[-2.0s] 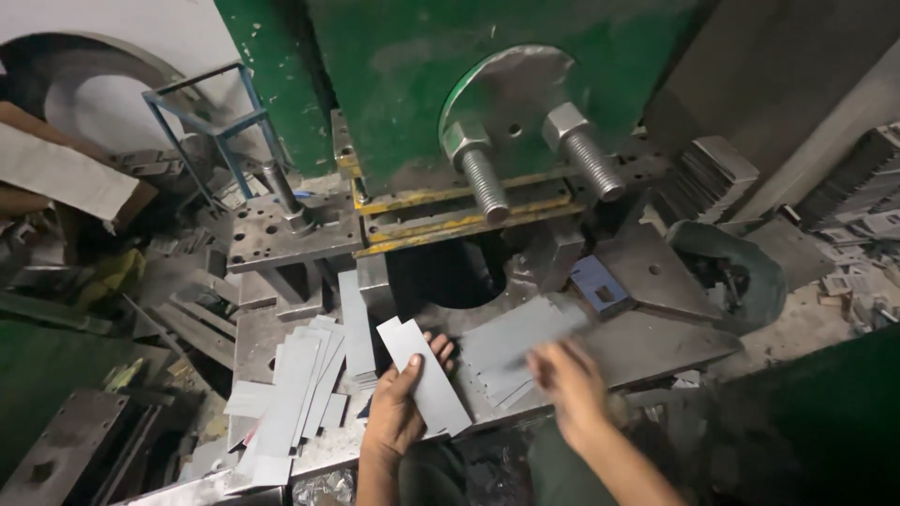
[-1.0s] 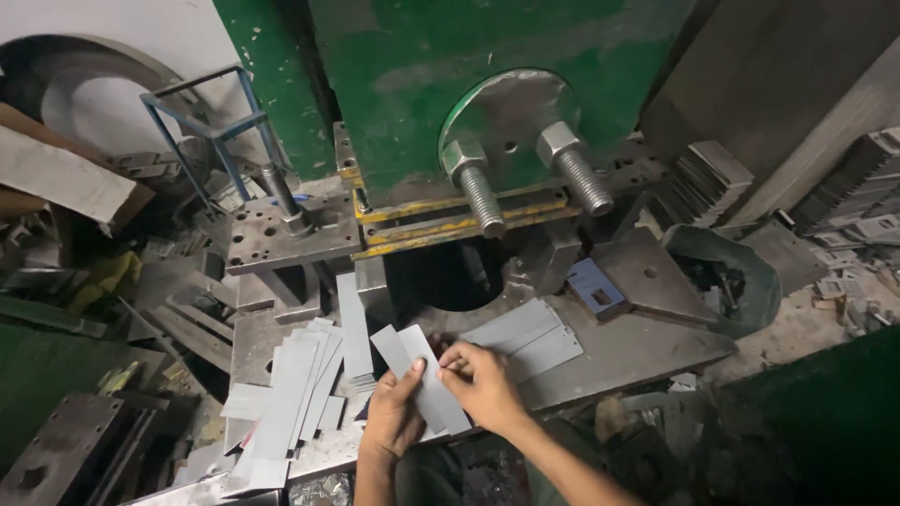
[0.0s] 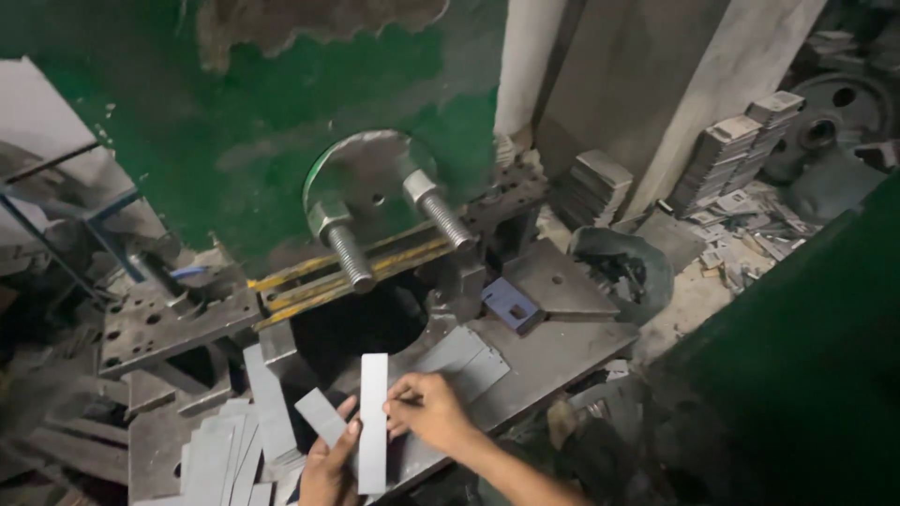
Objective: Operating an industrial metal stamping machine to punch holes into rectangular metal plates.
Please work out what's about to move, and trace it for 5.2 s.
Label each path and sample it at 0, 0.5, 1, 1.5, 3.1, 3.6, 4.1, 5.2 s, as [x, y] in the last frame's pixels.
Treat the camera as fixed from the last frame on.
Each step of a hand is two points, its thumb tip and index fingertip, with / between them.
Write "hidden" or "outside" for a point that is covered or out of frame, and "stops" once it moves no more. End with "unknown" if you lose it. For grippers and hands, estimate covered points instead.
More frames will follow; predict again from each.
grey rectangular metal plate: [373, 422] [372, 400] [371, 403] [362, 416] [362, 432] [364, 437] [364, 433] [353, 438]
grey rectangular metal plate: [335, 432] [327, 415] [328, 422] [324, 433] [327, 451] [326, 451] [328, 454] [318, 456]
left hand: [353, 430]/[353, 405] [352, 419]/[351, 395] [354, 420]/[353, 393] [342, 423]/[349, 396] [341, 446]/[350, 417] [341, 447]/[352, 419] [343, 446]/[352, 417] [333, 450]/[345, 419]
right hand: [389, 410]/[389, 406] [391, 405]/[394, 402] [387, 412]/[390, 406] [462, 367]/[460, 357] [508, 282]/[519, 279] unknown

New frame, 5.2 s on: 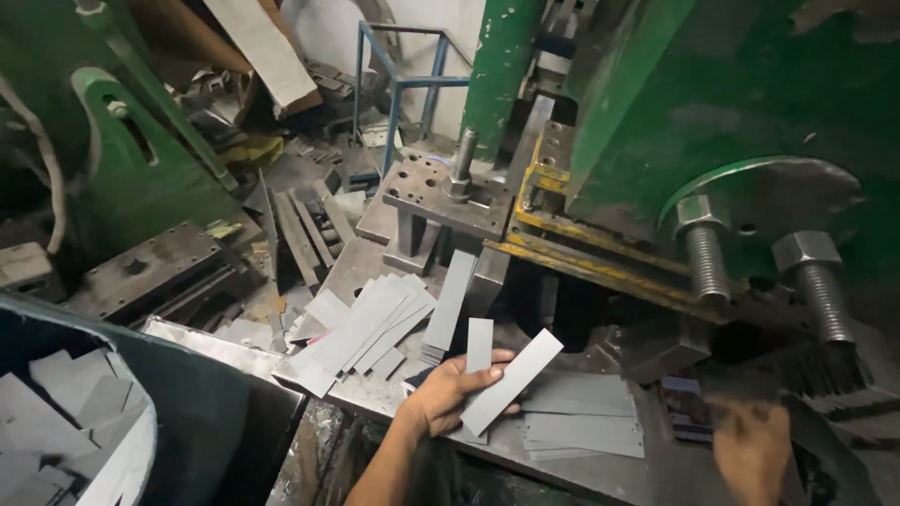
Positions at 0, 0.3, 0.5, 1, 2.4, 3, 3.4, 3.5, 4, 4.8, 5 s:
grey rectangular metal plate: [512, 381] [511, 382] [511, 383] [510, 383] [511, 385] [511, 386] [511, 387] [511, 387] [512, 386] [512, 388] [496, 370]
right hand: [732, 423]/[720, 408] [730, 457]/[715, 434] [729, 450]/[715, 430] [727, 433]/[722, 412] [707, 396]/[707, 383] [689, 404]/[686, 385] [690, 404]/[688, 385] [704, 406]/[698, 385] [706, 436]/[699, 394] [714, 443]/[715, 393] [720, 443]/[729, 394]

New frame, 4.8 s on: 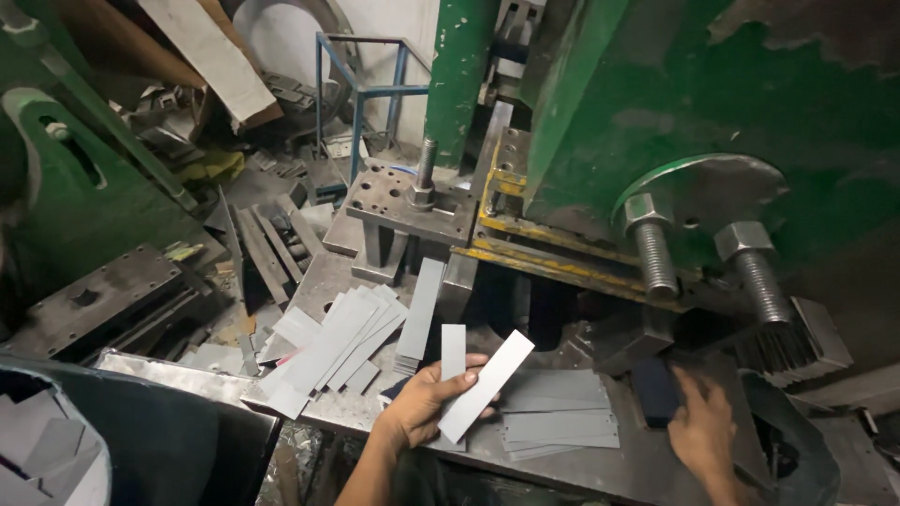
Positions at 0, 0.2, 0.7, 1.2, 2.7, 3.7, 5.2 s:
grey rectangular metal plate: [485, 387] [469, 371] [474, 377] [454, 382] [450, 382] [450, 383] [488, 370]
grey rectangular metal plate: [453, 374] [451, 385] [456, 403] hidden hidden hidden [455, 404]
left hand: [472, 380]/[484, 363] [466, 370]/[477, 355] [471, 374]/[488, 370] [455, 348]/[476, 372] [460, 353]/[477, 365] [460, 353]/[478, 365] [474, 371]/[485, 372]
right hand: [682, 418]/[680, 371] [688, 418]/[692, 370] [686, 417]/[701, 376] [683, 431]/[667, 407] [697, 414]/[686, 376] [679, 409]/[667, 371] [482, 392]/[488, 384]

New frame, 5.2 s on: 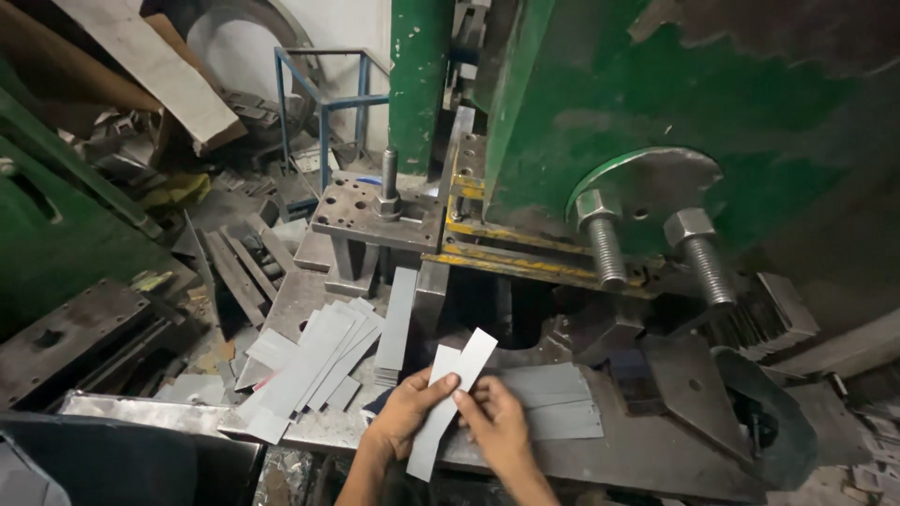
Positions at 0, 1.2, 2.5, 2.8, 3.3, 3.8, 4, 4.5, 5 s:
grey rectangular metal plate: [465, 374] [519, 256] hidden [531, 257] [533, 262] [574, 436] [601, 440] stops
grey rectangular metal plate: [435, 412] [434, 405] [433, 396] [433, 398] [433, 401] [435, 404] [438, 410] [533, 292] [524, 267]
left hand: [451, 377]/[463, 377] [426, 350]/[459, 363] [420, 345]/[452, 354] [420, 346]/[451, 356] [422, 349]/[454, 358] [427, 350]/[458, 361] [433, 358]/[464, 367] [413, 347]/[460, 353] [417, 347]/[460, 352]
right hand: [461, 397]/[467, 388] [551, 270]/[553, 275] [557, 279]/[555, 275] [549, 299]/[544, 296] [565, 281]/[563, 276] [537, 405]/[531, 418] [477, 410]/[477, 408] [551, 308]/[555, 311] [554, 282]/[560, 274]

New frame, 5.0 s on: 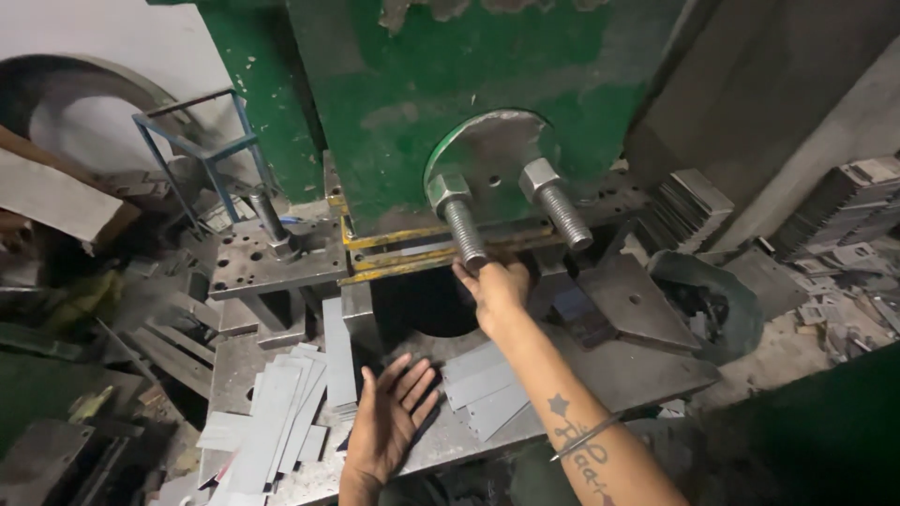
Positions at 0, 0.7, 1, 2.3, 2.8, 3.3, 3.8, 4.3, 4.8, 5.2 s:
grey rectangular metal plate: [443, 254] [443, 256] hidden [435, 464] outside outside outside outside outside outside
left hand: [363, 370]/[410, 356] [368, 370]/[412, 360] [368, 371]/[412, 360] [407, 505]/[420, 493] outside outside outside outside outside outside
right hand: [475, 258]/[479, 248] [481, 266]/[484, 252] [479, 255]/[482, 249] [492, 423]/[477, 406] [490, 501]/[477, 480] outside/[481, 487] [491, 498]/[480, 482] [480, 505]/[469, 490] outside/[483, 486] [495, 505]/[485, 487]

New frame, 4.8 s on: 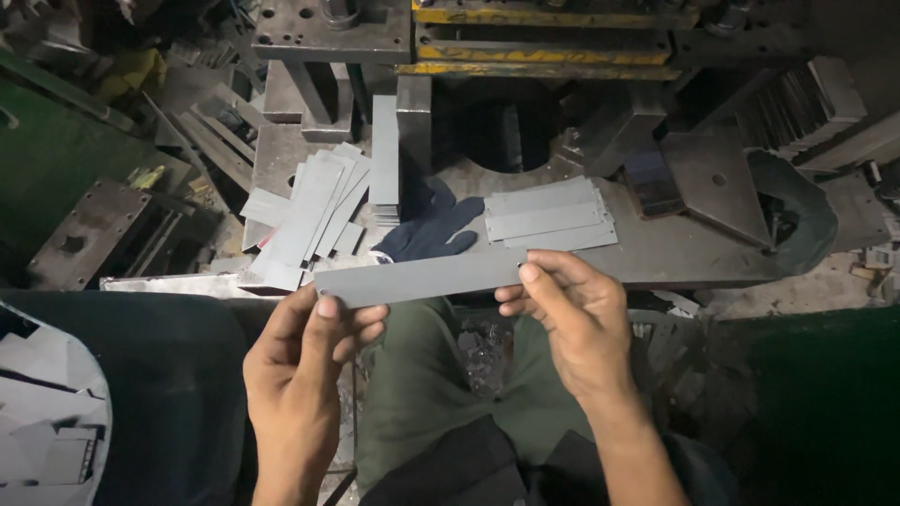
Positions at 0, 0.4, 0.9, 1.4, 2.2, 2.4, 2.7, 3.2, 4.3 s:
grey rectangular metal plate: [420, 278] [423, 265] [442, 203] [451, 213] [454, 228] [455, 223] [449, 221] stops
left hand: [322, 304]/[338, 284] [320, 273]/[342, 264] [368, 165]/[375, 168] [399, 162]/[410, 161] [399, 167]/[418, 163] [394, 166]/[428, 177] [402, 176]/[427, 171] [426, 189]/[430, 160] [394, 156]/[422, 162]
right hand: [527, 278]/[521, 258] [529, 276]/[522, 259] [517, 277]/[518, 269] [496, 304]/[499, 291] [501, 308]/[503, 295] [514, 303]/[515, 293] [504, 313]/[505, 288] [494, 309]/[508, 291] [485, 306]/[496, 289]

